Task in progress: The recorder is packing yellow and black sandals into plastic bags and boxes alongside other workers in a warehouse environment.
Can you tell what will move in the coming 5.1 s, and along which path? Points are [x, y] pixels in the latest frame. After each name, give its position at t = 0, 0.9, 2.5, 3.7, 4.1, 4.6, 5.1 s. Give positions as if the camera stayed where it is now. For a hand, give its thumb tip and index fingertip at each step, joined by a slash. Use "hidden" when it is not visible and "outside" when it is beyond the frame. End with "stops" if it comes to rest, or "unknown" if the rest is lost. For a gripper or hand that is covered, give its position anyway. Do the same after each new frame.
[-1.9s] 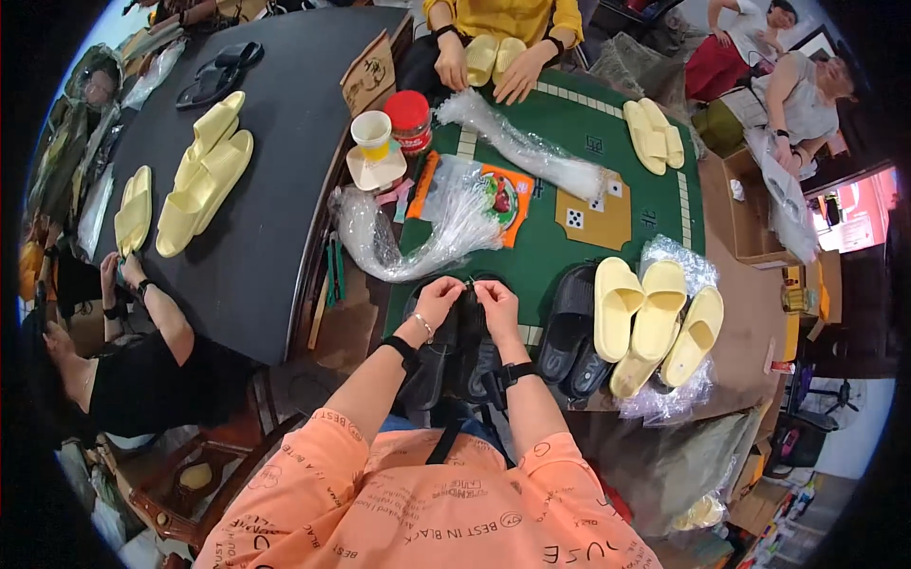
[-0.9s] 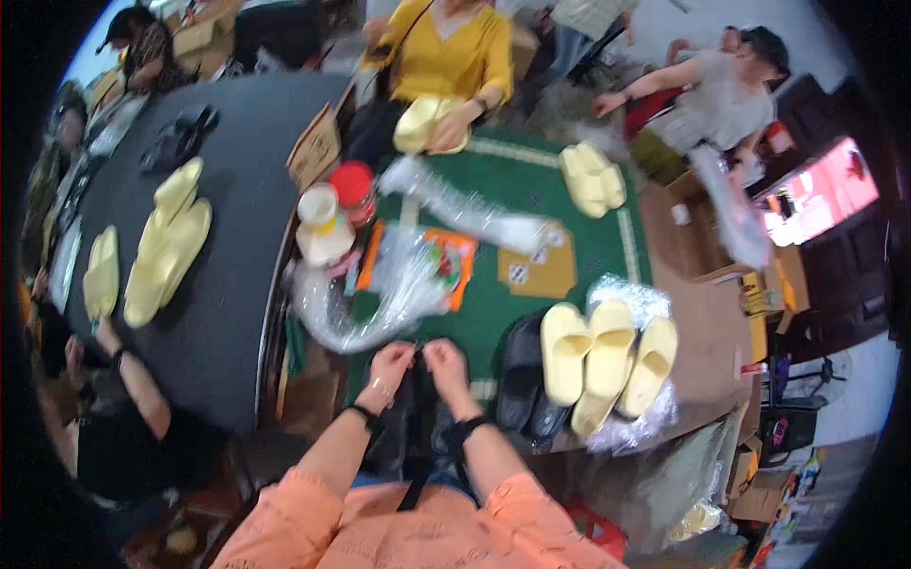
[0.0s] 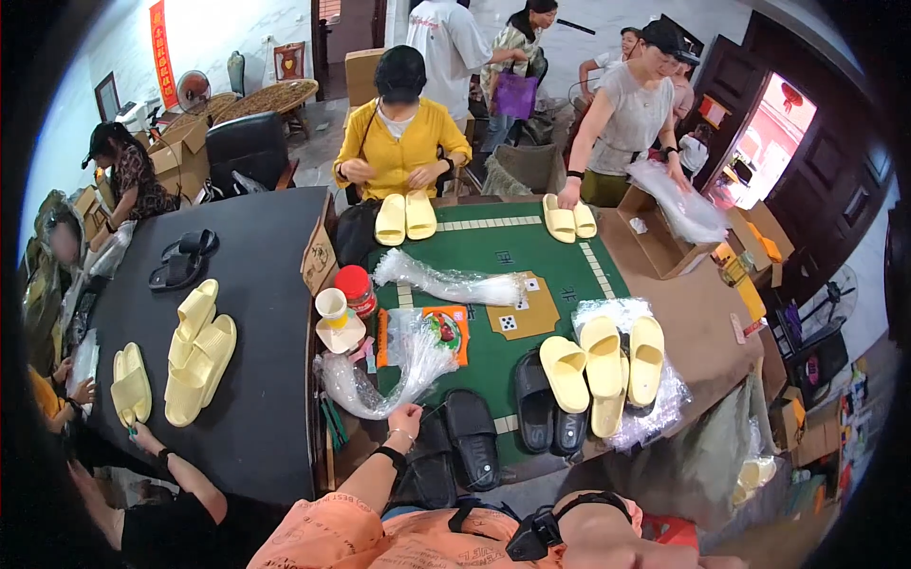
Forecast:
black slide sandal: [430, 458] [430, 458] [420, 449] [609, 354] [621, 363] [608, 355] [608, 355]
black slide sandal: [471, 438] [471, 438] [470, 426] [650, 334] [669, 345] [649, 357] [649, 357]
left hand: [420, 410]/[418, 410] [414, 419]/[413, 419] [368, 435]/[378, 444] [371, 427]/[380, 429] [404, 421]/[412, 425] [415, 441]/[414, 443] [240, 390]/[241, 388]
right hand: outside outside [447, 448]/[467, 433] [628, 337]/[630, 338] [639, 349]/[643, 351] [417, 442]/[405, 429] [410, 441]/[419, 446]

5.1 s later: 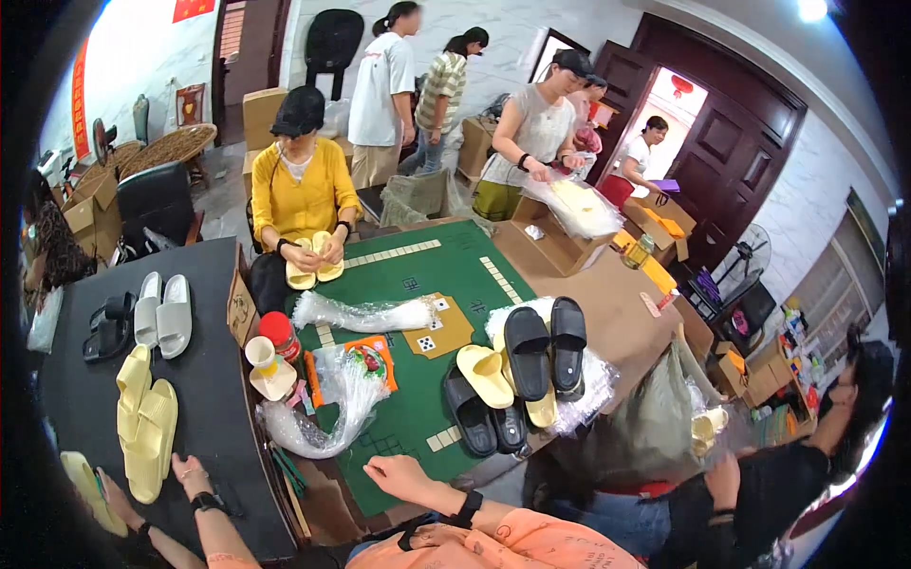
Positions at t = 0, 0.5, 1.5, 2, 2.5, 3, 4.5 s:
yellow slide sandal: [157, 420] [150, 420] [389, 423] [441, 402] [420, 439] [416, 467] [426, 451]
yellow slide sandal: [144, 465] [137, 465] [361, 489] [392, 472] [366, 462] [376, 462] [382, 469]
left hand: [189, 458]/[189, 457] [166, 447]/[160, 442] [361, 458]/[370, 457] [367, 470]/[363, 470] [386, 469]/[393, 461] [368, 486]/[354, 465] [389, 471]/[400, 487]
right hand: [366, 467]/[376, 471] [380, 473]/[389, 477] [410, 430]/[404, 429] [448, 415]/[449, 410] [440, 439]/[440, 449] [437, 465]/[435, 473] [461, 479]/[457, 475]

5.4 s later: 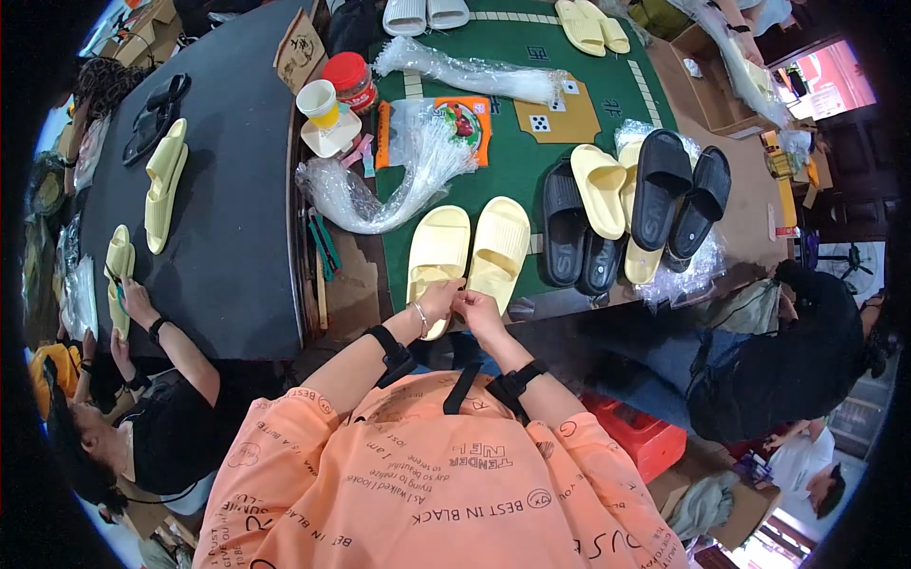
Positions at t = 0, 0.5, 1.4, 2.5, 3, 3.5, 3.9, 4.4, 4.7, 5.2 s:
yellow slide sandal: [498, 253] [498, 253] [498, 253] [498, 253] [498, 253] [502, 248] [495, 234] [490, 259] stops
yellow slide sandal: [437, 262] [437, 272] [439, 277] [441, 284] stops
left hand: [458, 281]/[467, 287] [432, 266]/[439, 229] [428, 238]/[433, 242] [434, 214]/[437, 219] [455, 201]/[459, 205] [487, 215]/[484, 222] [487, 207]/[484, 213] [464, 214]/[466, 214] [447, 204]/[456, 206] [437, 217]/[444, 212]
right hand: [452, 297]/[448, 297] [463, 302]/[461, 307] [432, 297]/[431, 299] [518, 300]/[508, 301] [489, 291]/[482, 294] [483, 250]/[482, 250] [489, 263]/[486, 264] [472, 222]/[471, 221] [475, 215]/[472, 216] [465, 225]/[465, 226]

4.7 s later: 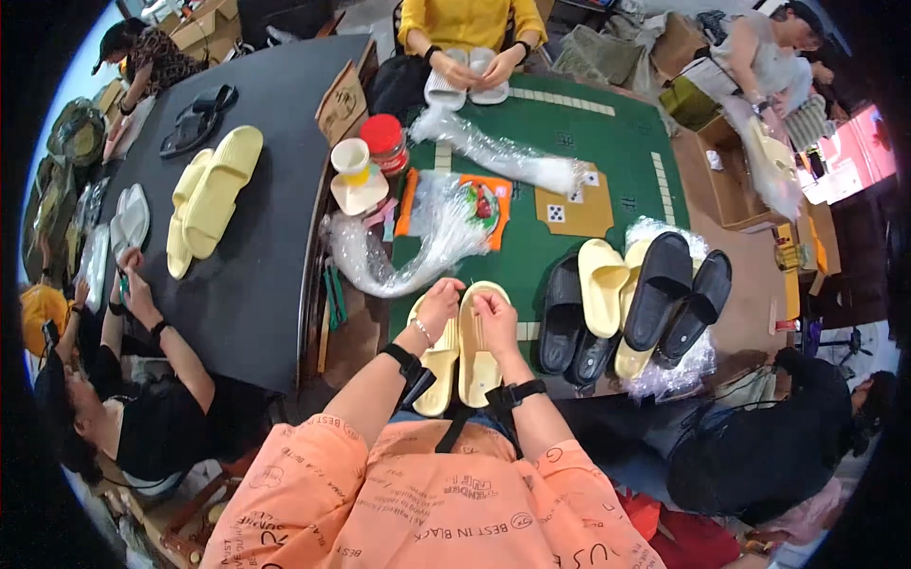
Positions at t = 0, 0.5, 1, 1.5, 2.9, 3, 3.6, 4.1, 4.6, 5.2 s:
yellow slide sandal: [483, 346] [483, 346] [483, 346] [483, 346] [479, 353] [483, 352] [513, 325] [643, 269] [646, 256] [659, 262]
yellow slide sandal: [434, 358] [434, 358] [434, 358] [434, 358] [428, 356] [428, 354] [458, 332] [569, 272] [576, 273] [605, 274]
left hand: [453, 285]/[461, 287] [442, 295]/[449, 291] [449, 298]/[455, 296] [455, 303]/[460, 301] [428, 308]/[423, 294] [408, 325]/[399, 304] [448, 357]/[452, 347] [565, 285]/[556, 268] [576, 290]/[550, 256] [510, 290]/[515, 288]
right hand: [478, 298]/[475, 299] [466, 307]/[466, 308] [464, 306]/[465, 308] [467, 307]/[466, 309] [488, 322]/[494, 311] [511, 345]/[522, 327] [529, 345]/[540, 334] [647, 293]/[670, 278] [653, 283]/[675, 273] [623, 283]/[646, 269]

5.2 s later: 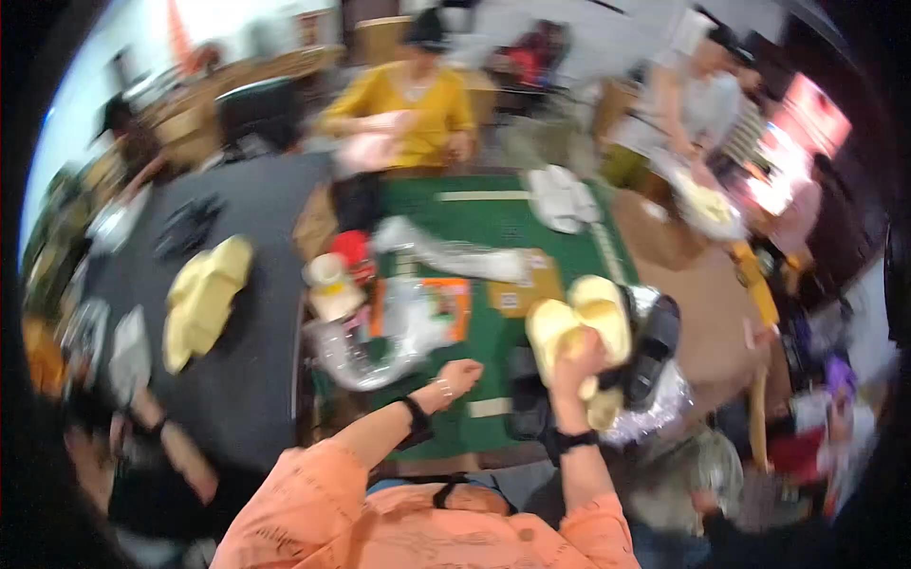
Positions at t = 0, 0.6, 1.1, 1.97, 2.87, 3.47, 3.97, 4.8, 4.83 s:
yellow slide sandal: [601, 319] [571, 311] stops
yellow slide sandal: [554, 341] [523, 343] stops
yellow slide sandal: [223, 275] [223, 275] [227, 283] [524, 366] [452, 407] stops
yellow slide sandal: [204, 319] [191, 331] [213, 329] [398, 406] [400, 432] stops
left hand: [476, 372]/[481, 370] [217, 351]/[202, 353] [210, 335]/[205, 335] [375, 400]/[382, 385] [377, 413]/[369, 395] [404, 423]/[398, 396] [404, 414]/[393, 388] [387, 406]/[390, 397] [386, 405]/[389, 396]
right hand: [569, 344]/[586, 327] outside outside [534, 376]/[544, 365] [421, 436]/[420, 418] [442, 342]/[444, 348] [456, 334]/[456, 343] [455, 472]/[460, 475] [447, 473]/[453, 477]

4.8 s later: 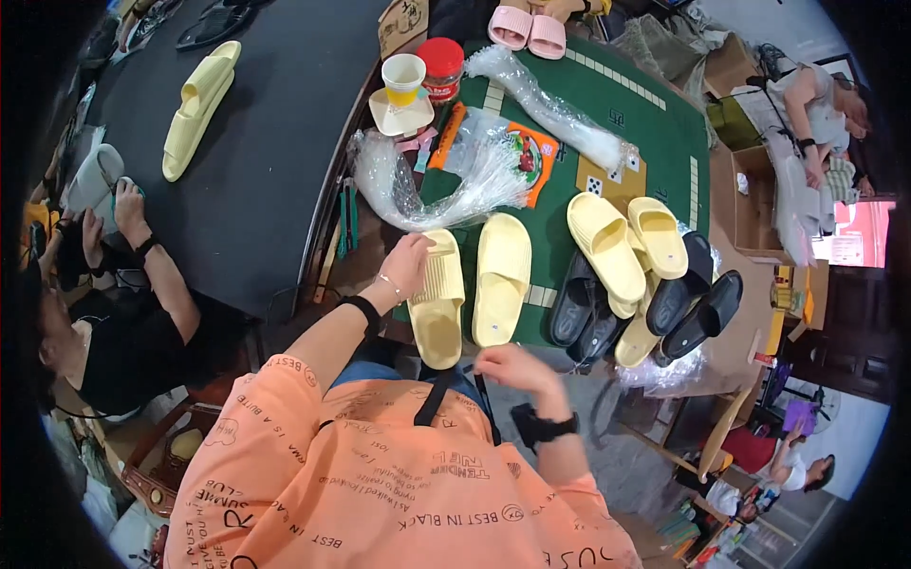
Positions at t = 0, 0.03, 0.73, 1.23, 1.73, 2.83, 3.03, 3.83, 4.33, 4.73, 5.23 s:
left hand: [427, 255]/[434, 244] [426, 253]/[433, 243] [443, 254]/[439, 256] [441, 226]/[440, 226] [464, 219]/[463, 218] [493, 228]/[491, 228] [502, 237]/[499, 239] [474, 236]/[476, 229] [467, 247]/[469, 249] [467, 245]/[469, 250] [457, 247]/[459, 249]
right hand: [484, 361]/[486, 365] [471, 356]/[474, 362] [434, 293]/[427, 291] [515, 357]/[512, 344] [520, 318]/[515, 320] [510, 286]/[513, 283] [503, 248]/[504, 238] [484, 249]/[480, 249] [491, 258]/[487, 256] [483, 265]/[479, 266] [483, 264]/[478, 264]

